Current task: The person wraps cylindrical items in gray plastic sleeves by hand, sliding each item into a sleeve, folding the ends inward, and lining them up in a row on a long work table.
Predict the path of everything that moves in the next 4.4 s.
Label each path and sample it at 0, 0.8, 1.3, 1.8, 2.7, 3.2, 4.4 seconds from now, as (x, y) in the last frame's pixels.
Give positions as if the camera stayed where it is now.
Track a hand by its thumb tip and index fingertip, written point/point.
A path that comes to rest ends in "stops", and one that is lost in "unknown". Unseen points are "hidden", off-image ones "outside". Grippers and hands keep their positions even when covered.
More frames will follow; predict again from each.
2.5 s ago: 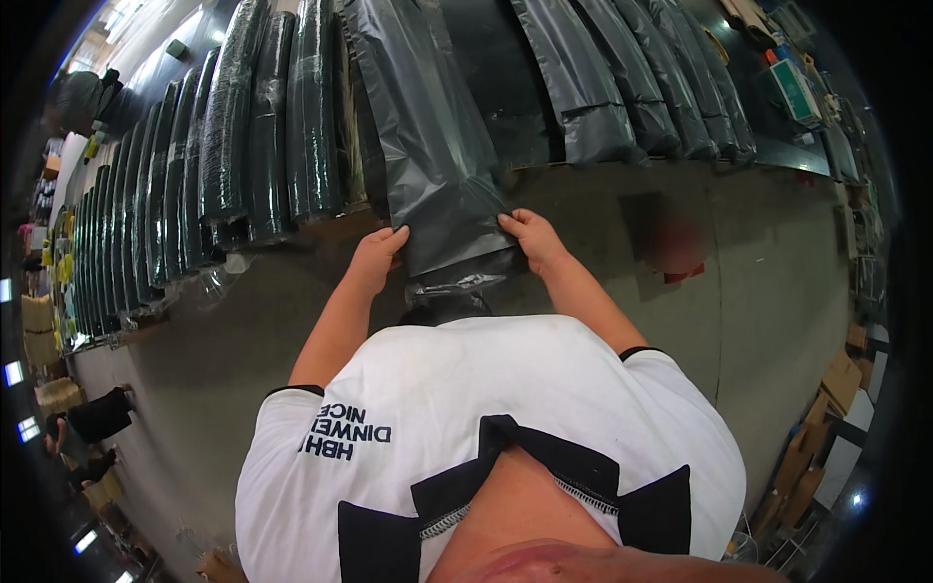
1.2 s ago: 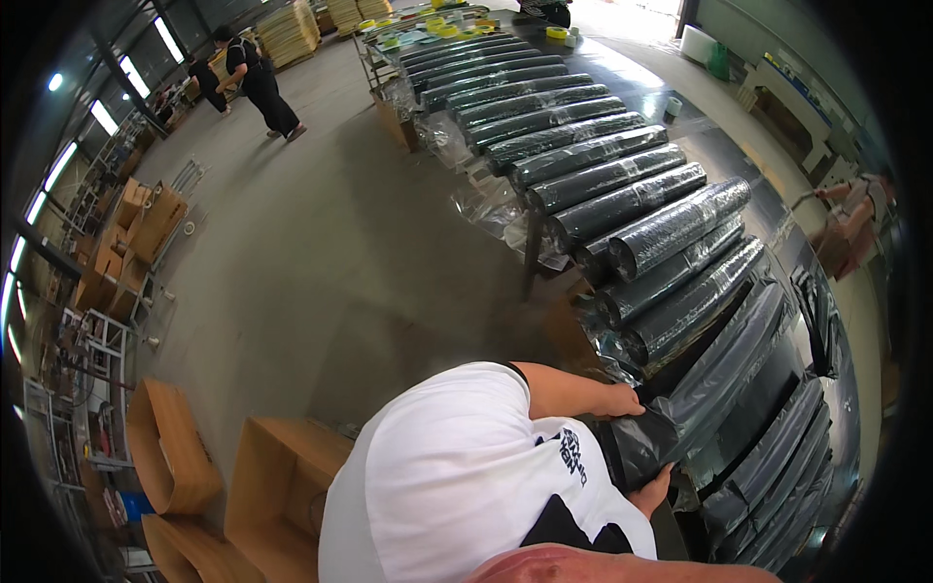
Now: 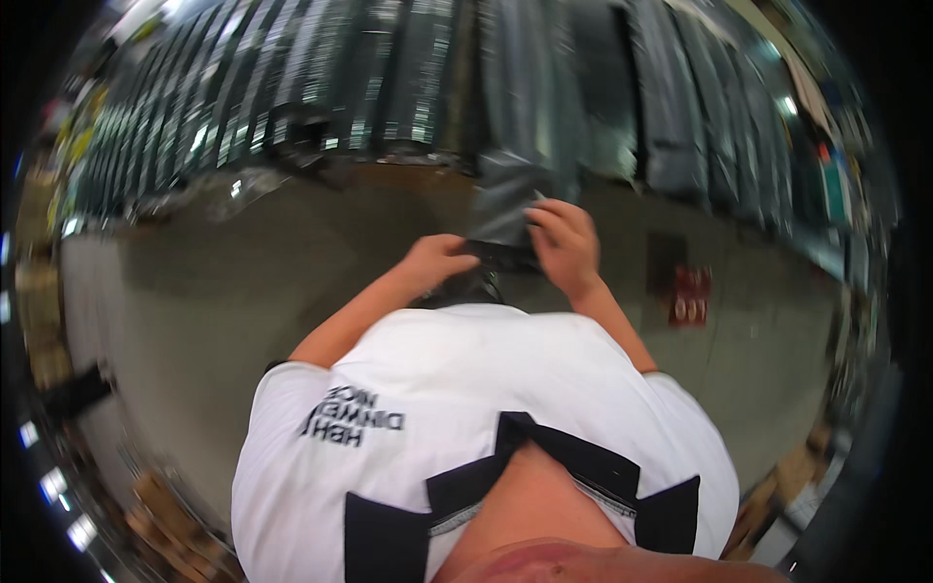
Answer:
roll in gray plastic sleeve: (518, 109) (541, 130) (534, 121) (538, 93) (532, 63) (534, 39) (646, 67)
dark roll in clear film: (423, 76) (423, 76) (423, 76) (423, 76) (423, 76) (423, 76) (442, 27)
left hand: (475, 263)/(475, 259) (472, 227)/(488, 216) (474, 208)/(500, 206) (473, 221)/(502, 217) (483, 155)/(471, 163) (514, 115)/(491, 119) (444, 80)/(415, 21)
right hand: (540, 229)/(535, 214) (486, 278)/(493, 273) (587, 356)/(594, 343) (571, 243)/(549, 225) (571, 159)/(582, 163) (531, 129)/(560, 135) (616, 139)/(664, 106)

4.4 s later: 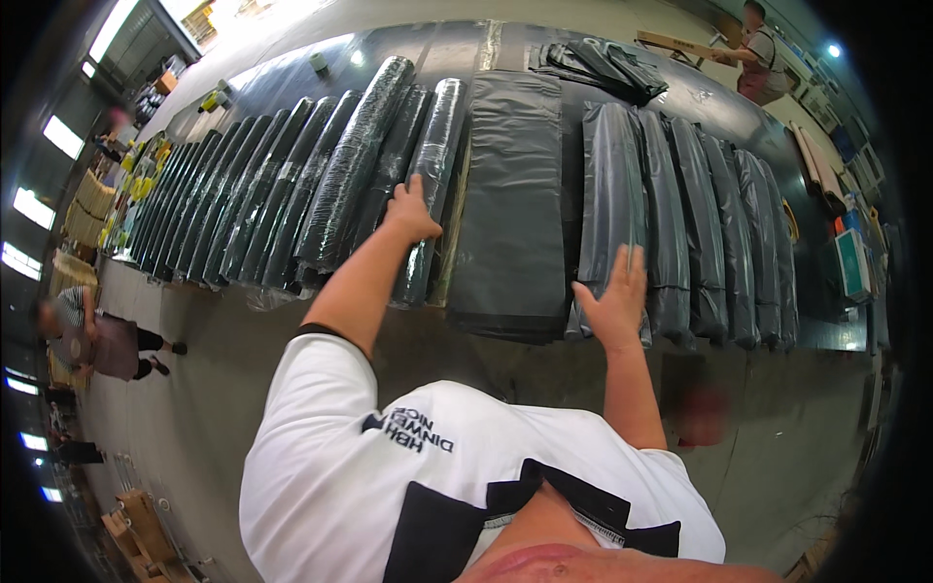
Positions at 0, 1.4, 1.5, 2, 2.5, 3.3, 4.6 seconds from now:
roll in gray plastic sleeve: (615, 204) (615, 228) stops
dark roll in clear film: (432, 182) (551, 357) (539, 350) (560, 361) (547, 356) (545, 335) hidden
gray plastic sleeve: (510, 197) (516, 177) (508, 175) (509, 177) (514, 172) (520, 177) (500, 268)
left hand: (434, 233)/(411, 174) (505, 269)/(509, 259) (504, 251)/(503, 249) (494, 285)/(504, 273) (502, 253)/(503, 247) (539, 263)/(543, 268) (479, 372)/(479, 369)
right hand: (582, 285)/(628, 246) (540, 467)/(546, 424) (533, 466)/(548, 421) (559, 470)/(575, 425) (558, 459)/(572, 417) (528, 290)/(546, 279) (512, 417)/(517, 384)

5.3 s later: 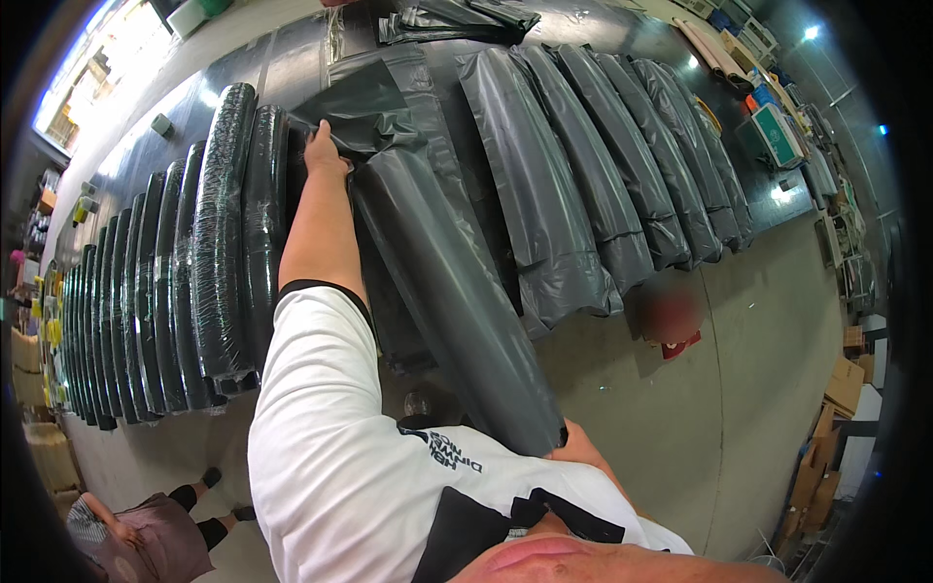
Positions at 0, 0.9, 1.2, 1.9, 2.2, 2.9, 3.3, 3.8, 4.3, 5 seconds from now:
gray plastic sleeve: (437, 277) (441, 254) (431, 247) (414, 272) (411, 280) (409, 289) (412, 292) (401, 257) (382, 229) (372, 178)
left hand: (329, 118)/(332, 124) (476, 412)/(467, 413) (468, 422)/(458, 425) (401, 371)/(407, 374) (389, 372)/(396, 378) (413, 431)/(409, 423) (377, 385)/(400, 367) (394, 389)/(420, 377) (376, 358)/(378, 338) (380, 286)/(372, 267)
right hand: (538, 456)/(538, 420) (489, 380)/(481, 383) (455, 345)/(452, 345) (497, 359)/(506, 341) (512, 348)/(512, 329) (411, 423)/(408, 417) (487, 447)/(488, 445) (501, 358)/(463, 356) (473, 324)/(464, 318) (395, 284)/(432, 257)

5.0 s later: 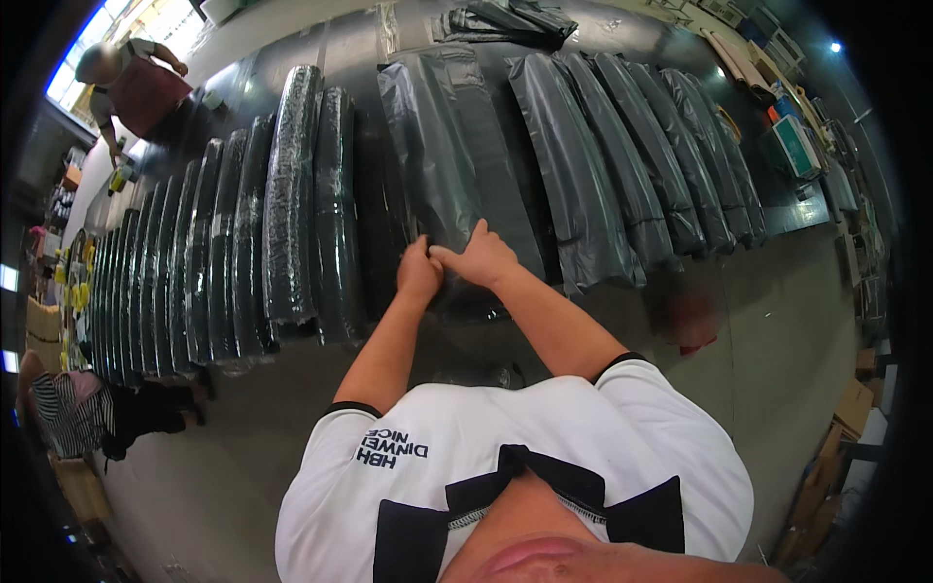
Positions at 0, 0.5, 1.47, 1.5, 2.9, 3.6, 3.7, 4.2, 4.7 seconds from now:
gray plastic sleeve: (434, 157) (544, 166) (532, 166) (529, 166) (510, 168) (520, 162) stops
dark roll in crinkled clear film: (290, 192) (290, 192) (290, 192) (290, 192) (290, 192) (290, 192) (290, 192) (298, 194) (471, 250)
gray plastic sleeve: hidden (452, 152) (453, 135) (449, 136) (417, 188) (407, 186) (407, 190) stops
stack of flat gray sleeves: (493, 175) (493, 175) (468, 203) (465, 204) (420, 205) (412, 201) (411, 205) stops
left hand: (434, 254)/(427, 237) (497, 212)/(483, 177) (470, 205)/(441, 197) (470, 207)/(441, 196) (395, 236)/(371, 228) (392, 233)/(373, 212) (373, 233)/(348, 204) (304, 251)/(298, 241) (437, 325)/(441, 293)
right hand: (452, 250)/(484, 231) (563, 221)/(551, 225) (550, 250)/(584, 225) (550, 250)/(583, 224) (514, 228)/(549, 176) (422, 127)/(442, 113) (422, 150)/(444, 128) (414, 248)/(440, 211) (477, 271)/(471, 260)

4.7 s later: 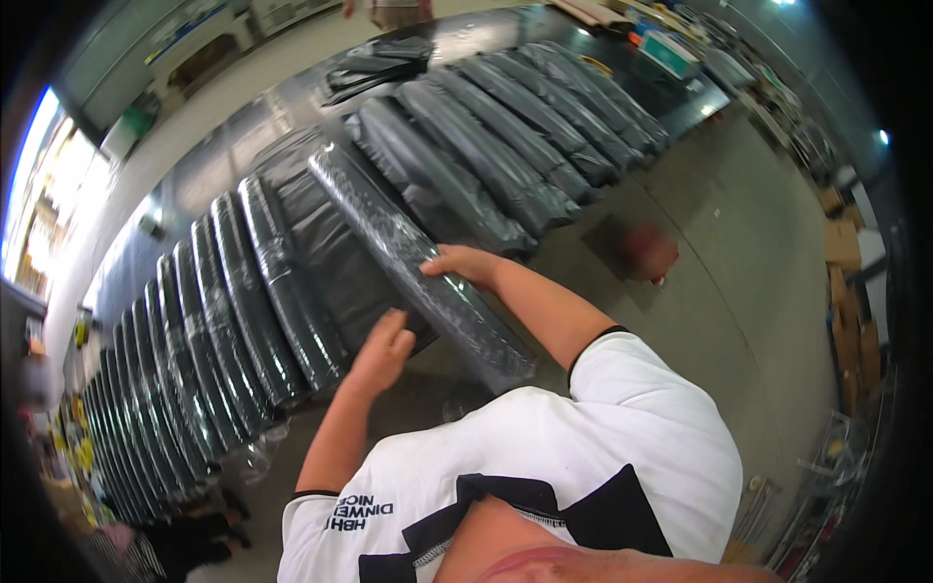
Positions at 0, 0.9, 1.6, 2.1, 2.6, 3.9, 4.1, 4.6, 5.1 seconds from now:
dark roll in crinkled clear film: (413, 262) (502, 326) (479, 348) (492, 347) (407, 324) hidden hidden hidden hidden
gray plastic sleeve: (338, 248) (331, 225) (335, 223) (348, 232) (342, 230) (396, 273) (399, 271) (389, 252) (381, 244)
left hand: (411, 335)/(403, 308) (386, 325)/(382, 293) (374, 288)/(374, 280) (401, 331)/(395, 324) (360, 310)/(355, 309) (436, 404)/(430, 397) (439, 404)/(438, 399) (458, 390)/(455, 410) (484, 374)/(482, 389)
right hand: (423, 271)/(415, 268) (574, 380)/(537, 357) (581, 406)/(540, 375) (539, 370)/(505, 346) (410, 282)/(425, 256) (491, 362)/(489, 356) (483, 384)/(480, 348) (462, 315)/(454, 271) (423, 285)/(419, 286)

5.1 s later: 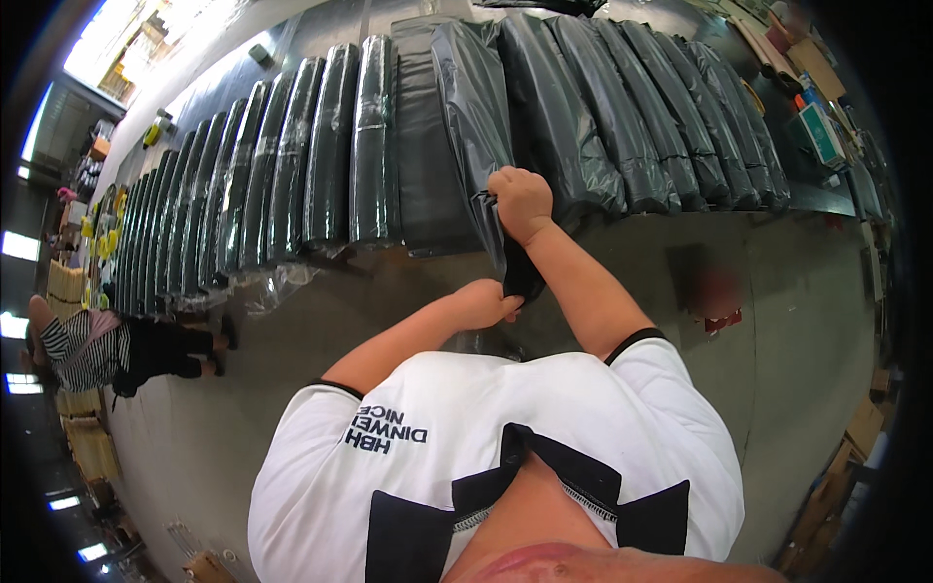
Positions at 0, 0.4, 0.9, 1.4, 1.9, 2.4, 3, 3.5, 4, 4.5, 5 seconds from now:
roll in gray plastic sleeve: (609, 109) (609, 109) (609, 109) (609, 109) (609, 109) (609, 109) (609, 109) (609, 109) (609, 109) (620, 98) (579, 124)
gray plastic sleeve: (478, 138) (484, 197) (486, 207) (487, 189) (483, 192) (480, 156) (473, 125) (479, 95) (513, 99) (529, 106) (532, 74)
left hand: (515, 305)/(506, 319) (471, 318)/(460, 309) (469, 333)/(463, 334) (442, 307)/(460, 290) (445, 281)/(469, 268) (451, 278)/(465, 258) (449, 214)/(437, 210) (502, 143)/(455, 130) (543, 136)/(494, 109) (554, 134)/(515, 99) (611, 99)/(601, 77)
right hand: (500, 192)/(496, 191) (534, 298)/(527, 290) (462, 329)/(459, 319) (484, 369)/(491, 360) (563, 293)/(550, 253) (539, 266)/(527, 252) (523, 200)/(526, 200) (484, 193)/(511, 180) (569, 178)/(579, 151) (627, 156)/(642, 132) (592, 173)/(599, 150)

